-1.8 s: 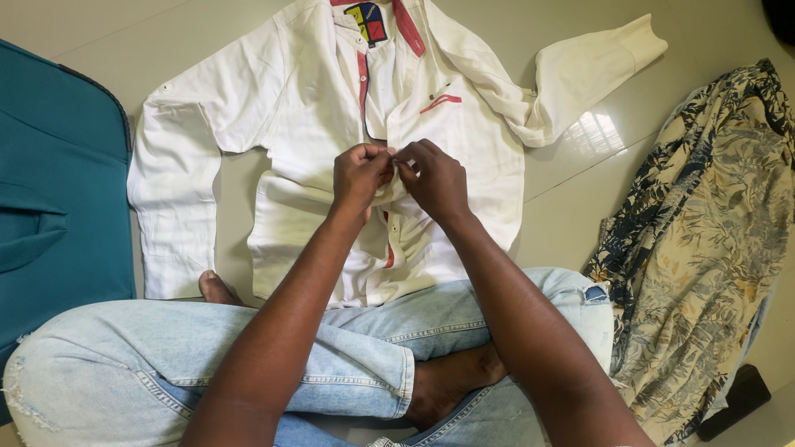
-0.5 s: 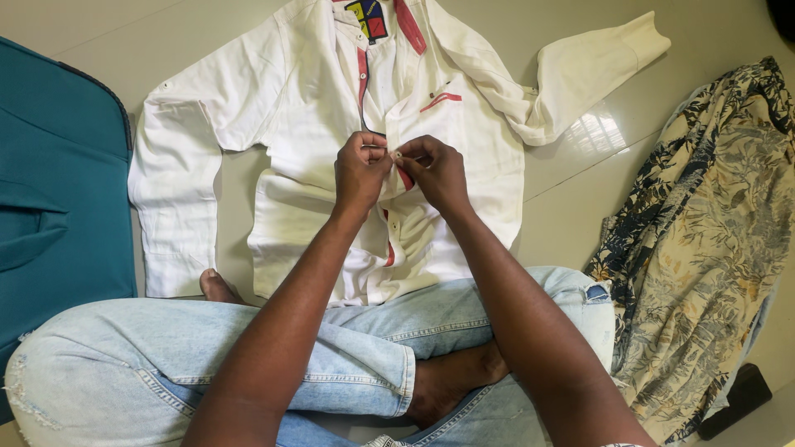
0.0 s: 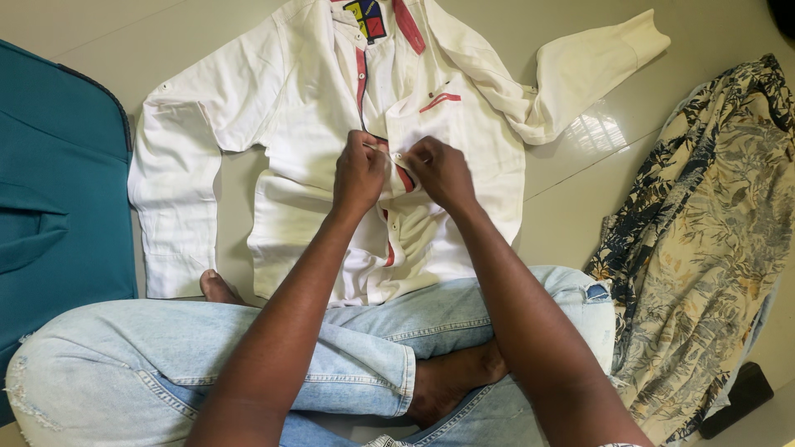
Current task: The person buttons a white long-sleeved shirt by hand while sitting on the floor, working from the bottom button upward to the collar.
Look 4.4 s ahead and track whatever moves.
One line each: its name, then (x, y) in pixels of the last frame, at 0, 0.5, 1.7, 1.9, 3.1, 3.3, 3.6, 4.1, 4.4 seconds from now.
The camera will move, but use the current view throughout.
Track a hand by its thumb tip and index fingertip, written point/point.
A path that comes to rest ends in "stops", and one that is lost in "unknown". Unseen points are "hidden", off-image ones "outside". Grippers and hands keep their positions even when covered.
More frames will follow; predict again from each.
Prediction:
white long-sleeved shirt with red trim: (388, 139) (388, 167) stops
left hand: (384, 154)/(373, 140) (374, 216)/(338, 151) (382, 140)/(372, 141) (382, 137)/(380, 133) (389, 152)/(388, 141) stops
right hand: (406, 156)/(412, 154) (431, 215)/(445, 157) (409, 151)/(407, 138) (408, 151)/(406, 139) (398, 148)/(399, 149) stops

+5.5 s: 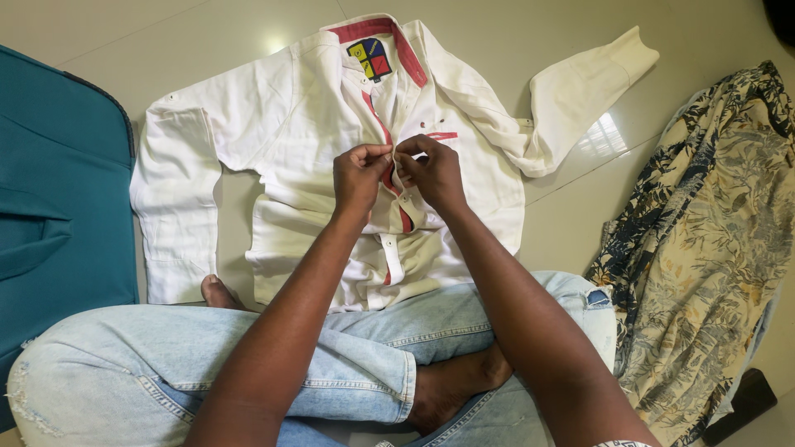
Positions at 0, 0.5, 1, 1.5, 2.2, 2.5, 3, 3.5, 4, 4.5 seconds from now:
white long-sleeved shirt with red trim: (390, 170) (389, 171) (389, 170) (391, 170) (388, 201) (384, 209) (388, 207) (390, 207) stops
left hand: (389, 155)/(391, 146) (388, 153)/(389, 153) (385, 152)/(381, 143) (379, 151)/(374, 137) (367, 224)/(338, 188) (344, 148)/(345, 141) (329, 103)/(337, 96) (365, 158)/(362, 150) (374, 148)/(365, 142) (360, 168)/(354, 165)
right hand: (400, 155)/(398, 153) (394, 161)/(398, 157) (397, 154)/(396, 151) (405, 150)/(406, 144) (434, 233)/(442, 225) (414, 177)/(416, 176) (426, 158)/(429, 154) (411, 164)/(402, 157) (413, 156)/(420, 148) (412, 157)/(413, 153)

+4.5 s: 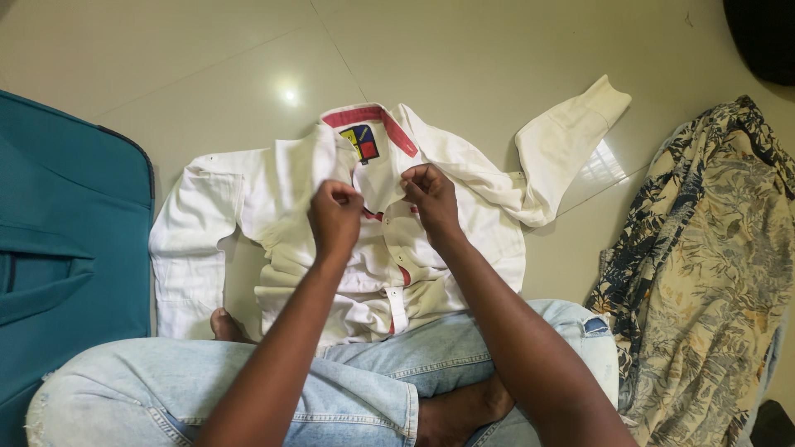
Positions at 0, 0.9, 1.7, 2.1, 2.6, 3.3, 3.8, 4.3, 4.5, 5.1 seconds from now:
left hand: (356, 196)/(350, 193) (379, 190)/(377, 183) (380, 180)/(381, 170) (387, 186)/(385, 170) (386, 187)/(387, 169) (381, 183)/(383, 175) (382, 182)/(384, 176) (376, 179)/(378, 172) (384, 182)/(386, 175) (386, 181)/(387, 175)
right hand: (405, 185)/(406, 181) (412, 184)/(424, 168) (404, 183)/(404, 176) (401, 183)/(399, 174) (396, 183)/(394, 181) (394, 183)/(392, 181) (396, 183)/(396, 184) (407, 176)/(409, 178) (400, 178)/(403, 179) (396, 179)/(395, 181)

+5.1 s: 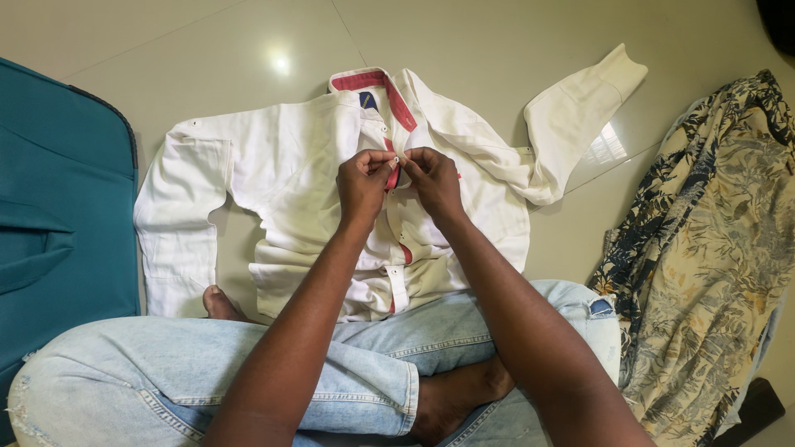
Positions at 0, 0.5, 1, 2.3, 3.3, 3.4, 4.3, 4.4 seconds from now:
left hand: (392, 162)/(393, 155) (391, 162)/(392, 156) (390, 161)/(392, 155) (391, 156)/(385, 148) (374, 155)/(366, 141) (373, 159)/(364, 149) stops
right hand: (402, 160)/(401, 161) (402, 162)/(404, 161) (401, 162)/(404, 156) (396, 164)/(400, 157) (401, 176)/(395, 162) (398, 175)/(396, 162) (387, 188)/(379, 179) (387, 189)/(380, 183)

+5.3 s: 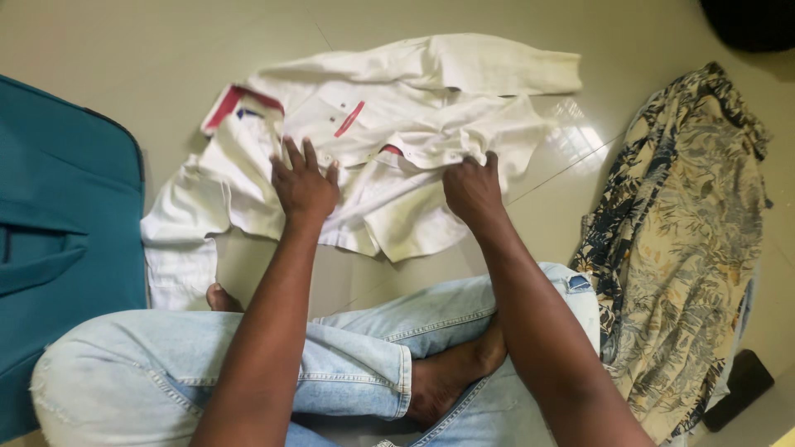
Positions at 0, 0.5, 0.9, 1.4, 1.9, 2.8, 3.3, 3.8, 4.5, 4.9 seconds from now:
white long-sleeved shirt with red trim: (379, 161) (368, 165) (368, 165) (368, 165) (368, 165) (368, 165) (368, 154) (385, 159) (284, 344) (373, 125)
left hand: (336, 162)/(307, 134) (292, 276)/(273, 260) (322, 319)/(306, 318) (332, 321)/(312, 319) (332, 317)/(316, 311) (283, 280)/(274, 264) (250, 235)/(237, 210) (227, 212)/(214, 201) outside outside
right hand: (457, 181)/(456, 186) (465, 262)/(459, 262) (437, 301)/(433, 296) (542, 260)/(539, 254) (562, 346)/(586, 324) (533, 257)/(530, 240) (428, 258)/(425, 248) (569, 241)/(568, 238) (495, 429)/(477, 393) (566, 51)/(617, 9)

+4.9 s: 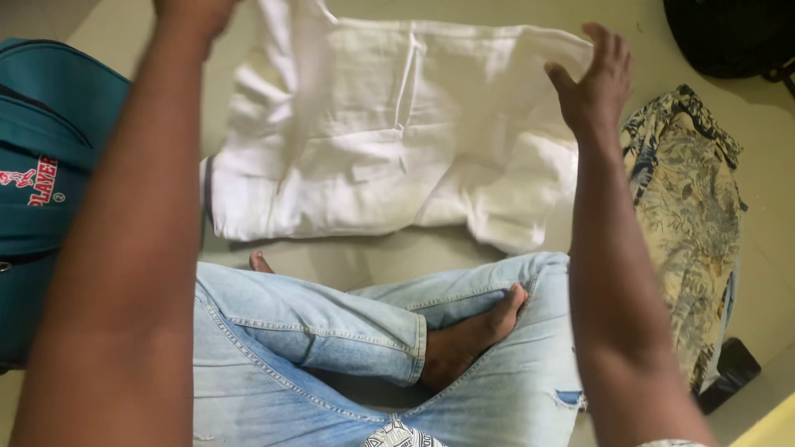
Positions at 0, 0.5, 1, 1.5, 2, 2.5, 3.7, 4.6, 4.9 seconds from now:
white long-sleeved shirt with red trim: (397, 137) (399, 143) (403, 136) (404, 130) (419, 126) (424, 140) (417, 27) (401, 154) (405, 151)
left hand: outside (282, 218)/(242, 218) (244, 167)/(220, 154) (261, 164)/(251, 142) (299, 149)/(290, 138) (264, 101)/(281, 111) (240, 81)/(243, 88) (293, 227)/(284, 209) (310, 215)/(306, 215)
right hand: (553, 70)/(590, 36) (540, 200)/(560, 217) (572, 152)/(572, 149) (562, 151)/(558, 143) (571, 141)/(579, 131) (609, 132)/(614, 123) unknown

